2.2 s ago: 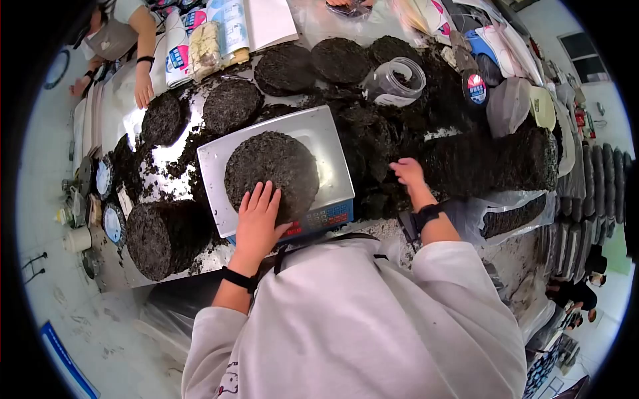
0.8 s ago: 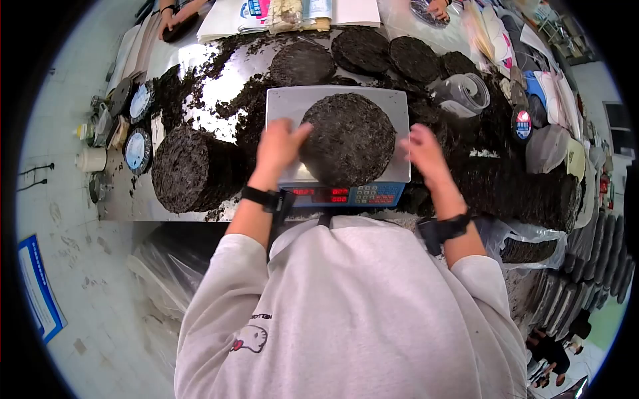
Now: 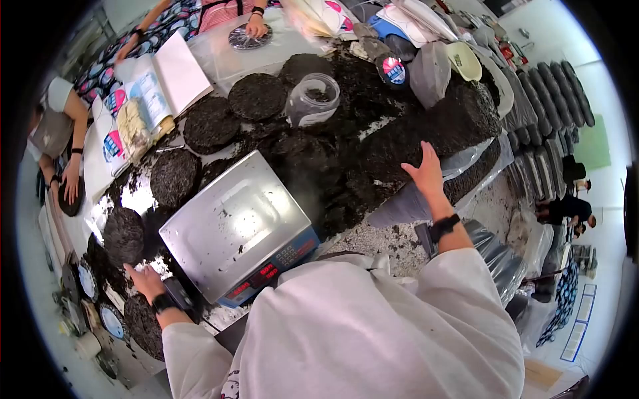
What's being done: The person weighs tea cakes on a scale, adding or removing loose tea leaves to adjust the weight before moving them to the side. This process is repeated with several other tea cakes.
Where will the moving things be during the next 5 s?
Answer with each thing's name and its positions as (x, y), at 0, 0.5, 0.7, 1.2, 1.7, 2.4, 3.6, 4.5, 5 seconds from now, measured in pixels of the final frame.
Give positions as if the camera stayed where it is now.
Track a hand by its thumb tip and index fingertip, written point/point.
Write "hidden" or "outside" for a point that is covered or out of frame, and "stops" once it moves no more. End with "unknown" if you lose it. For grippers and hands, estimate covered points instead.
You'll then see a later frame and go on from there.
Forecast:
dark round tea cake: hidden (409, 137) (436, 123) (248, 210) (258, 217) (258, 217) (258, 217) (258, 217) hidden
dark round tea cake: (143, 325) (143, 325) (143, 325) (149, 323) (175, 241) (254, 213) (278, 226) (215, 198) (133, 193)
left hand: (144, 264)/(128, 260) (175, 320)/(151, 314) (173, 323)/(151, 316) (170, 329)/(154, 318) (162, 306)/(156, 291) (266, 261)/(260, 230) (221, 293)/(214, 260) (228, 263)/(222, 242) (213, 288)/(192, 267)
right hand: (404, 162)/(419, 140) (415, 156)/(419, 142) (457, 147)/(456, 135) (286, 246)/(269, 231) (320, 196)/(312, 180) (312, 214)/(300, 197) (245, 220)/(241, 222) (299, 159)/(294, 163) (333, 77)/(332, 77)

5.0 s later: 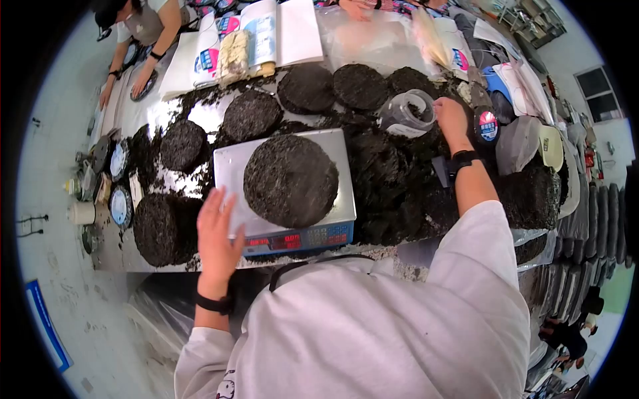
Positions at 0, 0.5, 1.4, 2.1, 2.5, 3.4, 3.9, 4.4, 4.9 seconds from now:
dark round tea cake: hidden hidden hidden (486, 198) (361, 184) (295, 166) (322, 151) (314, 153) hidden
dark round tea cake: (157, 229) (157, 229) (157, 229) (157, 229) (157, 229) (157, 229) (157, 229) (152, 229) (231, 201)
left hand: (239, 224)/(233, 194) (264, 210)/(258, 180) (175, 247)/(160, 227) (168, 243)/(160, 222) (314, 192)/(322, 170) (252, 186)/(253, 165) (171, 207)/(139, 189) (164, 243)/(153, 225) (194, 223)/(195, 205)
right hand: (436, 103)/(435, 103) (351, 167)/(355, 159) (316, 144)/(328, 120) (474, 214)/(483, 200) (351, 243)/(344, 227) (419, 109)/(422, 106) (358, 172)/(355, 149) (341, 193)/(344, 169) (285, 200)/(285, 170)

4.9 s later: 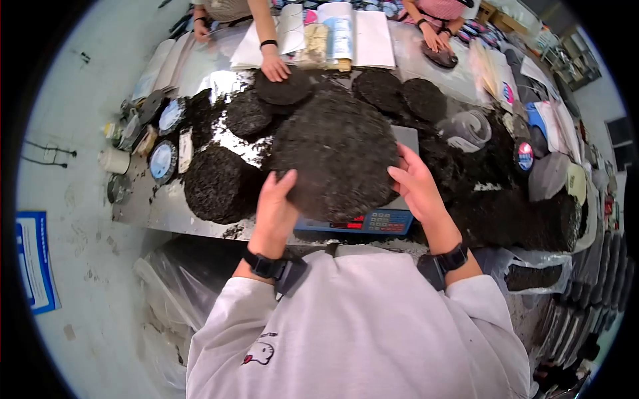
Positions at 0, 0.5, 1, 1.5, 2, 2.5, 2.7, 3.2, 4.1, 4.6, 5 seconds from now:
dark round tea cake: (334, 158) (375, 165) (367, 169) (481, 87) (474, 113) stops
dark round tea cake: hidden hidden hidden hidden (506, 213) (524, 209) (480, 185) (363, 164) hidden hidden hidden
dark round tea cake: (216, 184) (216, 184) (216, 184) (216, 184) (216, 184) (212, 176) (217, 177) (178, 175) (359, 159) (362, 162) (441, 81)
left hand: (293, 169)/(294, 154) (265, 144)/(253, 124) (349, 193)/(357, 166) (230, 201)/(210, 179) (228, 205)/(216, 187) (220, 206)/(216, 184) (226, 207)/(220, 184) (178, 193)/(172, 182) (272, 119)/(259, 107) (329, 174)/(317, 148) (246, 186)/(223, 161)
right hand: (393, 165)/(389, 144) (470, 156)/(474, 144) (401, 172)/(398, 164) (503, 106)/(500, 106) (490, 227)/(508, 213) (515, 228)/(516, 215) (481, 224)/(476, 212) (403, 180)/(400, 176) (438, 169)/(434, 167) (397, 162)/(396, 157) (451, 95)/(449, 96)

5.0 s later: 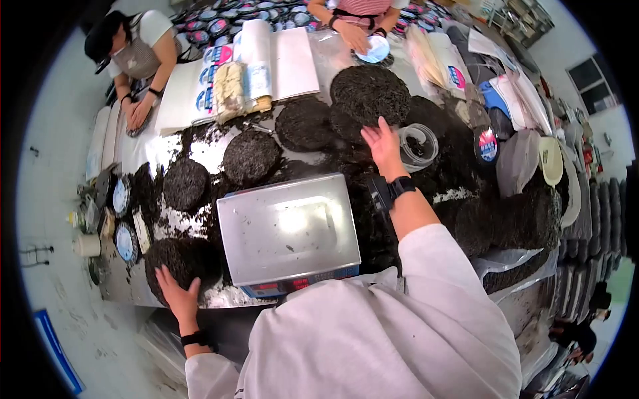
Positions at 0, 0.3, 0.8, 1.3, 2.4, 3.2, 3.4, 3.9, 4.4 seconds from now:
dark round tea cake: (370, 96) (388, 108) (388, 108) (388, 108) hidden hidden hidden hidden hidden
dark round tea cake: hidden hidden (466, 228) (409, 229) (278, 265) (288, 239) (289, 241) hidden hidden
dark round tea cake: (170, 269) (170, 269) (170, 269) (170, 269) (170, 269) (170, 269) (168, 271) (244, 251) (277, 259)
left hand: (191, 278)/(164, 263) (192, 282)/(176, 265) (183, 276)/(174, 264) (192, 278)/(181, 265) (203, 322)/(201, 315) (188, 296)/(163, 277) (186, 297)/(169, 278) (216, 275)/(217, 262) (155, 284)/(136, 271)
right hand: (379, 117)/(378, 117) (420, 204)/(426, 193) (462, 244)/(474, 228) (418, 274)/(410, 267) (297, 315)/(286, 318) (320, 237)/(330, 220) (363, 245)/(367, 229) (306, 266)/(310, 238) (409, 228)/(418, 205)

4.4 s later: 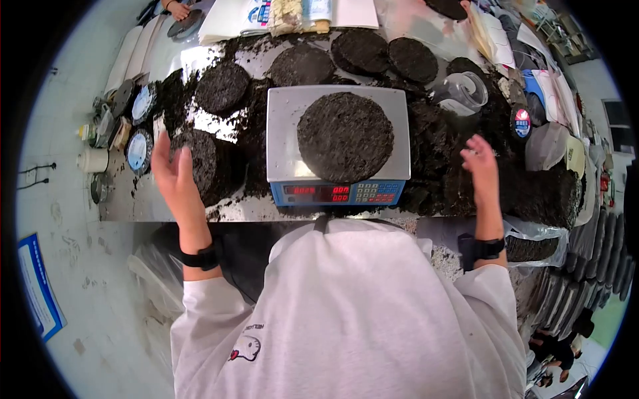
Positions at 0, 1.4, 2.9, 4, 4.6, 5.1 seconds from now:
dark round tea cake: (345, 137) (334, 137) (225, 75) stops
dark round tea cake: hidden hidden (498, 181) (435, 141) (356, 141) (364, 126)
left hand: (184, 146)/(163, 131) (332, 170)/(353, 139) (219, 136)/(205, 105) (209, 183)/(196, 164) (213, 150)/(220, 112) (340, 126)/(348, 110)
right hand: (466, 148)/(474, 133) (452, 137)/(450, 133) (488, 196)/(511, 188) (465, 186)/(470, 163) (401, 168)/(399, 134) (354, 121)/(364, 109)

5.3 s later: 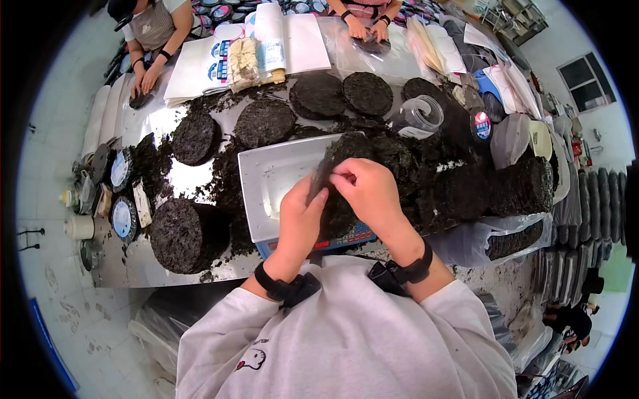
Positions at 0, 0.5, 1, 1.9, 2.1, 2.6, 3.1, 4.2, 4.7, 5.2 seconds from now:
dark round tea cake: (339, 180) (315, 168) (304, 184) (304, 184) hidden hidden hidden hidden hidden hidden
dark round tea cake: (177, 235) (177, 235) (177, 235) (228, 173) (309, 185) (308, 185) (287, 183) (203, 129) stops
dark round tea cake: hidden hidden hidden hidden hidden hidden hidden (496, 178) (420, 164) (318, 190)
left hand: (322, 188)/(323, 171) (298, 190)/(298, 170) (203, 243)/(176, 224) (219, 215)/(210, 200) (309, 223)/(316, 198) (255, 174)/(240, 164) (256, 188)/(239, 175) (207, 244)/(184, 227) (204, 251)/(186, 230) (200, 255)/(184, 230)
right hand: (337, 176)/(340, 167) (444, 112)/(443, 109) (430, 117)/(426, 120) (388, 197)/(378, 188) (397, 198)/(389, 189) (371, 177)/(380, 159) (341, 183)/(343, 158) (496, 201)/(500, 192) (448, 198)/(448, 179) (367, 219)/(361, 204)

